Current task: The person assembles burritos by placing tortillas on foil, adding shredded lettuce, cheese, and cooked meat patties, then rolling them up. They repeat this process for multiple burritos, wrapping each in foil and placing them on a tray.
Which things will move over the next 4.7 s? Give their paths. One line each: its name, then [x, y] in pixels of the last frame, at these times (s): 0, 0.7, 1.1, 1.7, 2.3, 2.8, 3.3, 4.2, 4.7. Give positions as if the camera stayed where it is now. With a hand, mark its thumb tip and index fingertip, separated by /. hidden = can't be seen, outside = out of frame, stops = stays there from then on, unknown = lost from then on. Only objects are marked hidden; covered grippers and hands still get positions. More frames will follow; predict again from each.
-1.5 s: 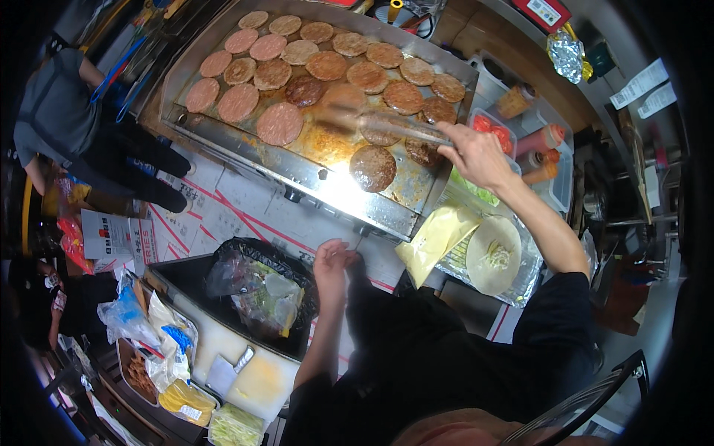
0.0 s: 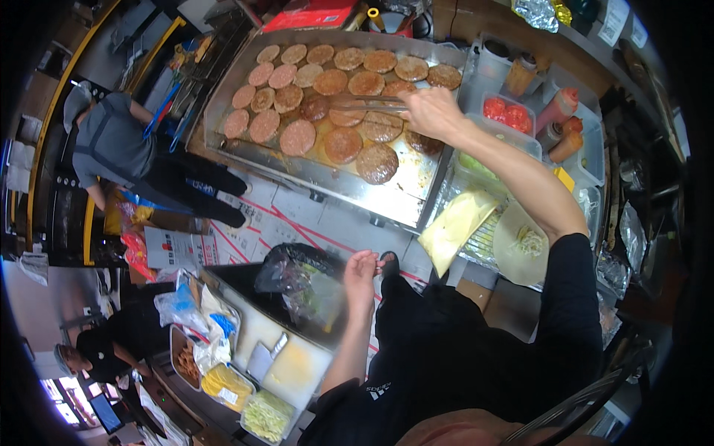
metal tongs: [368, 104] [327, 65] [340, 104] [363, 81] [391, 90] [567, 197] [554, 276] [551, 263] [388, 168]
dark browned patty: [314, 107] [314, 107] [308, 105] [319, 87] [336, 88] [519, 159] [530, 239] [534, 243] [534, 243]
left hand: [371, 258]/[369, 252] [330, 231]/[330, 228] [321, 225]/[322, 222] [319, 224]/[320, 221] [356, 232]/[354, 225] [481, 262]/[478, 253] [509, 250]/[509, 245] [482, 277]/[484, 270] [428, 282]/[425, 271]
right hand: [407, 114]/[413, 105] [357, 58]/[361, 56] [393, 94]/[370, 78] [392, 91]/[396, 89] [429, 109]/[426, 107] [593, 248]/[587, 231] [561, 307]/[557, 311] [557, 302]/[559, 291] [407, 191]/[387, 197]

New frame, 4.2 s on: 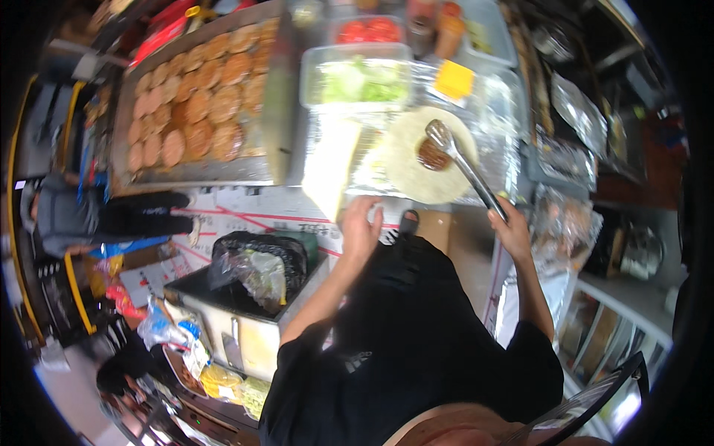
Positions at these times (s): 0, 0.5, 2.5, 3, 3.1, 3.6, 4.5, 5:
metal tongs: [466, 169] [233, 142] [204, 112] [181, 128] [192, 133] [217, 71] [156, 106] [170, 112]
small seared patty: [148, 125] [148, 125] [148, 125] [148, 125] [148, 125] [146, 126] [142, 129] [162, 115]
left hand: [377, 210]/[376, 202] [321, 232]/[315, 222] [273, 229]/[269, 223] [272, 235]/[269, 229] [271, 234]/[269, 228] [281, 223]/[278, 218] [263, 249]/[260, 244] [260, 244]/[257, 238]
right hand: [489, 213]/[491, 199] [256, 155]/[245, 168] [221, 100]/[231, 100] [212, 106]/[201, 101] [223, 103]/[205, 101] [235, 64]/[227, 54] [177, 99]/[180, 95] [188, 90]/[180, 88]

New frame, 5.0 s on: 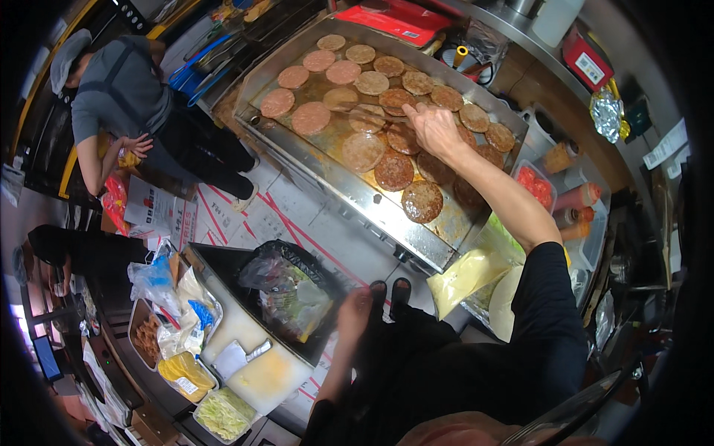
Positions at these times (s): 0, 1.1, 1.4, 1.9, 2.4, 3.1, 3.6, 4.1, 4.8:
metal tongs: [377, 114] [435, 202] stops
flour tortilla: [504, 303] [504, 303] [504, 303] [504, 303] [504, 297] [503, 287] [518, 297] [515, 293] [509, 296]
left hand: [369, 301]/[367, 294] [418, 329]/[422, 322] [496, 333]/[499, 329] [461, 358]/[459, 349] [410, 380]/[411, 373] [474, 326]/[481, 315] [505, 315]/[512, 310] [509, 310]/[518, 308] [514, 317]/[518, 311]
right hand: [418, 119]/[410, 107] [424, 273]/[426, 252] [528, 319]/[529, 311] [455, 350]/[431, 348] [445, 333]/[446, 320] [494, 325]/[494, 323] [515, 329]/[517, 327] [515, 315]/[518, 314] [511, 331]/[505, 331]

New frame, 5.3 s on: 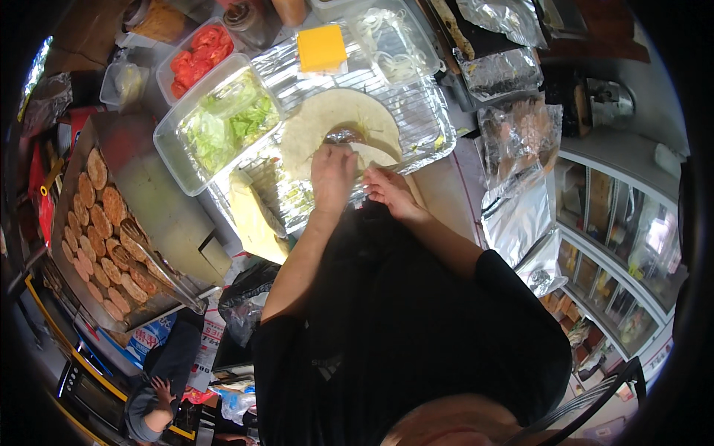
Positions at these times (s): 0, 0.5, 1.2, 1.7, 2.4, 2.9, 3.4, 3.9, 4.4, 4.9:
flour tortilla: [340, 132] [341, 130] [330, 129] [336, 130] [315, 133] [320, 136] [336, 136] [337, 132] [325, 141] [325, 147]
left hand: [353, 157]/[348, 153] [349, 158]/[348, 153] [348, 159]/[348, 154] [355, 157]/[349, 153] [331, 173]/[326, 164] [328, 164]/[319, 164] [350, 174]/[350, 159] [350, 165]/[352, 143] [348, 165]/[344, 140] [347, 171]/[345, 149]
right hand: [369, 171]/[365, 174] [363, 171]/[363, 174] [381, 145]/[378, 140] [385, 158]/[383, 160] [358, 173]/[349, 156] [361, 170]/[347, 156] [369, 167]/[363, 163] [359, 123]/[362, 119] [362, 143]/[358, 140] [342, 119]/[337, 112]

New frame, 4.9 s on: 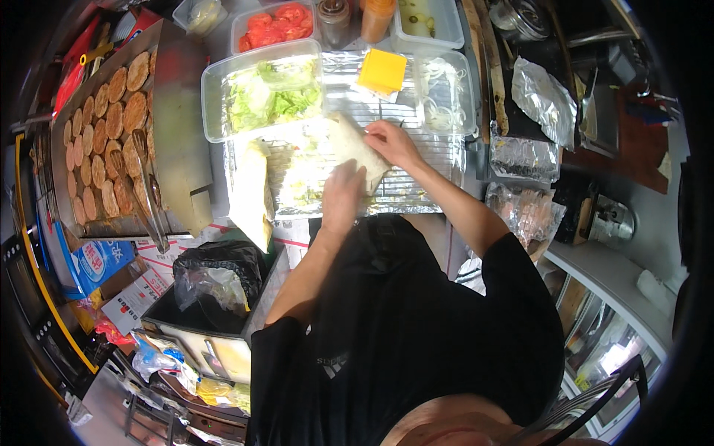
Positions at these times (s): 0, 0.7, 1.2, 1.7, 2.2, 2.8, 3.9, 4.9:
flour tortilla: [355, 151] [354, 165] [359, 159] [423, 155] [530, 200] [539, 196] [544, 110] [560, 121]
crumpled foil sheet: [544, 100] [544, 100] [544, 100] [544, 100] [552, 105] [552, 111] [564, 69] [548, 68]
left hand: [355, 188]/[363, 167] [359, 189]/[359, 175] [335, 174]/[322, 160] [412, 159]/[403, 135] [527, 117]/[537, 109] [531, 112]/[531, 102] [539, 71]/[542, 65] [365, 178]/[368, 167]
right hand: [370, 141]/[369, 133] [366, 171]/[349, 160] [361, 187]/[361, 160] [452, 180]/[440, 151] [533, 212]/[536, 200] [546, 209]/[544, 198] [551, 115]/[555, 113] outside

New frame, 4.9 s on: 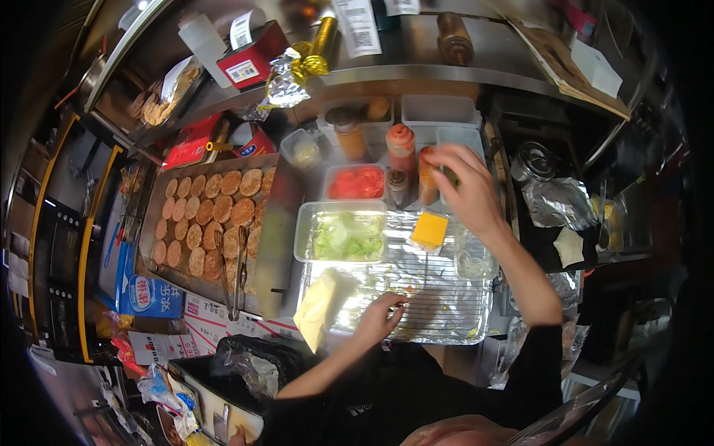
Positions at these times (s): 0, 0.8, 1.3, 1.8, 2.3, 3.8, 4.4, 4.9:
paper order receipt: [244, 28] [203, 45] [367, 275] [403, 300] [400, 313] [364, 291] [303, 70] outside
left hand: [404, 308]/[407, 300] [359, 267]/[362, 260] [301, 263]/[323, 242] [348, 248]/[351, 235] [325, 229]/[361, 216] [312, 215]/[315, 221] [286, 222]/[276, 201] [336, 315]/[335, 308]
right hand: [437, 175]/[434, 159] [216, 68]/[216, 60] [388, 284]/[366, 278] [418, 317]/[398, 312] [417, 326]/[395, 319] [395, 306]/[391, 268] [339, 127]/[333, 142] [318, 12]/[320, 34]

